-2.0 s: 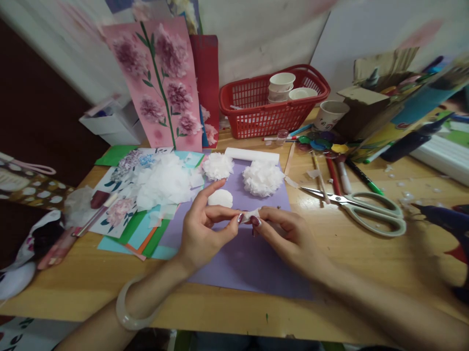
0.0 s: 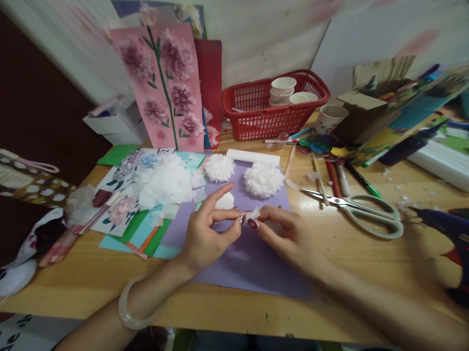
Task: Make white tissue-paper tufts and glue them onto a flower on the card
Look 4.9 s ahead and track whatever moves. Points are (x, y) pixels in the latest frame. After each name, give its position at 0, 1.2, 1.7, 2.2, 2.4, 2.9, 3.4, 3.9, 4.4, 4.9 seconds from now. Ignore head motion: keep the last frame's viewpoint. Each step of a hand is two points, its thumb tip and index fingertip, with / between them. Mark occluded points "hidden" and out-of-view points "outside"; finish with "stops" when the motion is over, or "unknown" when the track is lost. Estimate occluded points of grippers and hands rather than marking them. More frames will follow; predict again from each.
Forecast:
small stack of white tissue squares: (253, 215) (252, 214) (250, 213) (249, 208) (250, 208) (251, 204) (252, 204) (258, 209) stops
thin white tissue square: hidden hidden hidden hidden (237, 205) (212, 182) (196, 177) stops
left hand: (242, 220)/(232, 186) (241, 219)/(228, 189) (234, 211)/(226, 192) (230, 202)/(230, 206) (226, 199)/(227, 203) (202, 178)/(199, 183) (188, 175)/(184, 165) (247, 212)/(255, 205) (247, 216)/(257, 210) (246, 217)/(257, 212)
right hand: (253, 221)/(254, 233) (253, 220)/(251, 228) (255, 218)/(260, 231) (256, 217)/(260, 230) (257, 217)/(260, 229) (260, 212)/(263, 225) (263, 213)/(263, 228) (263, 212)/(260, 227) (262, 217)/(252, 225) (261, 217)/(252, 225)

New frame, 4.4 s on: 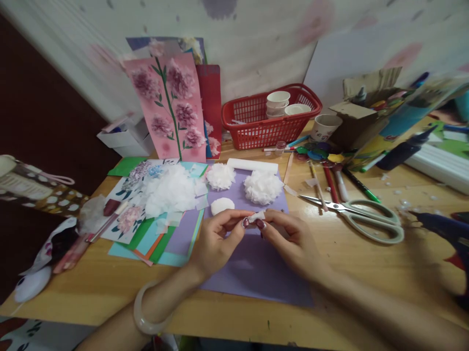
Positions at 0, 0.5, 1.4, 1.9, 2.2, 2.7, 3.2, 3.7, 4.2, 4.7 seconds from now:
thin white tissue square: hidden hidden hidden hidden (237, 209) (246, 218) (240, 209) (226, 196) (185, 180) hidden
left hand: (245, 222)/(254, 216) (245, 223)/(255, 218) (247, 229)/(254, 219) (235, 210)/(236, 211) (228, 204)/(228, 203) (245, 218)/(241, 211) (240, 211)/(233, 206) (225, 198)/(220, 194) (182, 177)/(177, 177) (239, 211)/(242, 208)
right hand: (259, 222)/(251, 231) (258, 223)/(250, 231) (257, 223)/(253, 231) (258, 223)/(260, 233) (259, 224)/(260, 233) (255, 220)/(261, 241) (256, 224)/(259, 240) (257, 225)/(257, 242) (254, 222)/(250, 233) (255, 218)/(279, 237)

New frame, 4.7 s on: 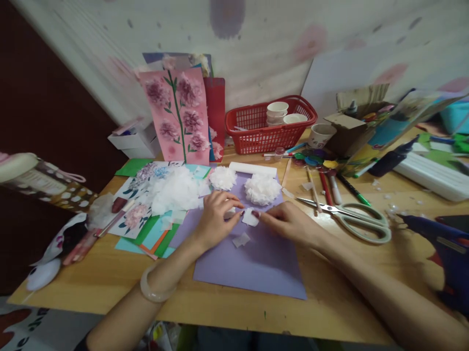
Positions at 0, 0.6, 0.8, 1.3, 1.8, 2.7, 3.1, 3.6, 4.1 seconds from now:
small stack of white tissue squares: (250, 217) (250, 210) (249, 206) (249, 212) (247, 213) (248, 212) (252, 223) (250, 215) (248, 217)
left hand: (240, 210)/(243, 208) (245, 210)/(240, 205) (240, 204)/(234, 196) (217, 190)/(212, 179) (237, 202)/(236, 199) (252, 223)/(238, 225) (249, 218)/(242, 220) (251, 224)/(238, 224) (253, 227)/(243, 228)
right hand: (254, 217)/(276, 234) (260, 214)/(255, 216) (260, 210)/(255, 212) (261, 211)/(256, 214) (258, 213)/(255, 218) (253, 215)/(252, 218) (250, 221)/(256, 228) stops

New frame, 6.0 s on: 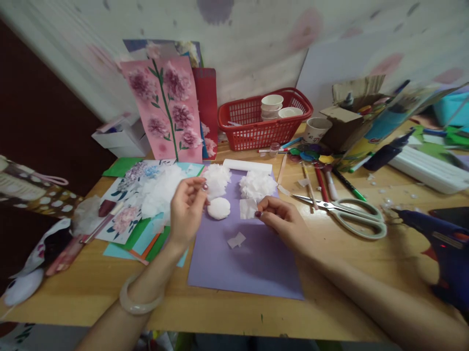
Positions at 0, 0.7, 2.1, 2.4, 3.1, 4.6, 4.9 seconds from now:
small stack of white tissue squares: (248, 208) (249, 208) (243, 216) (243, 219) (237, 215) (242, 217) (242, 217)
left hand: (205, 187)/(201, 183) (245, 220)/(253, 209) (240, 220)/(243, 215) (234, 213)/(234, 211) (228, 206)/(228, 208) (234, 225)/(247, 216) (236, 223)/(248, 215)
right hand: (257, 214)/(260, 218) (251, 210)/(252, 217) (246, 219)/(243, 222) (247, 222)/(245, 226) (248, 219)/(249, 225) (246, 220)/(242, 223) (245, 220)/(242, 222)

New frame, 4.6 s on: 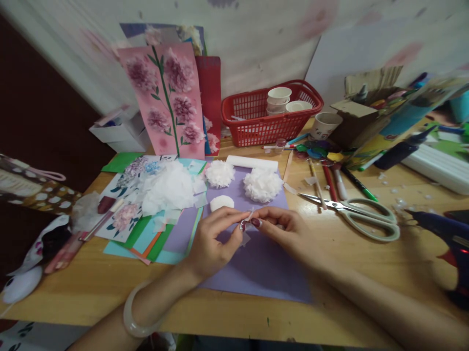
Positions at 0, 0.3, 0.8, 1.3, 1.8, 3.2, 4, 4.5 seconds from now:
left hand: (240, 226)/(254, 217) (242, 224)/(255, 216) (239, 219)/(241, 218) (236, 220)/(250, 217) (249, 227)/(247, 224) (238, 222)/(249, 222) stops
right hand: (253, 221)/(248, 223) (252, 221)/(248, 223) (254, 220)/(252, 224) (256, 220)/(249, 221) (256, 224)/(250, 235) (254, 224)/(244, 231) (254, 225)/(244, 233) (251, 227)/(247, 232)

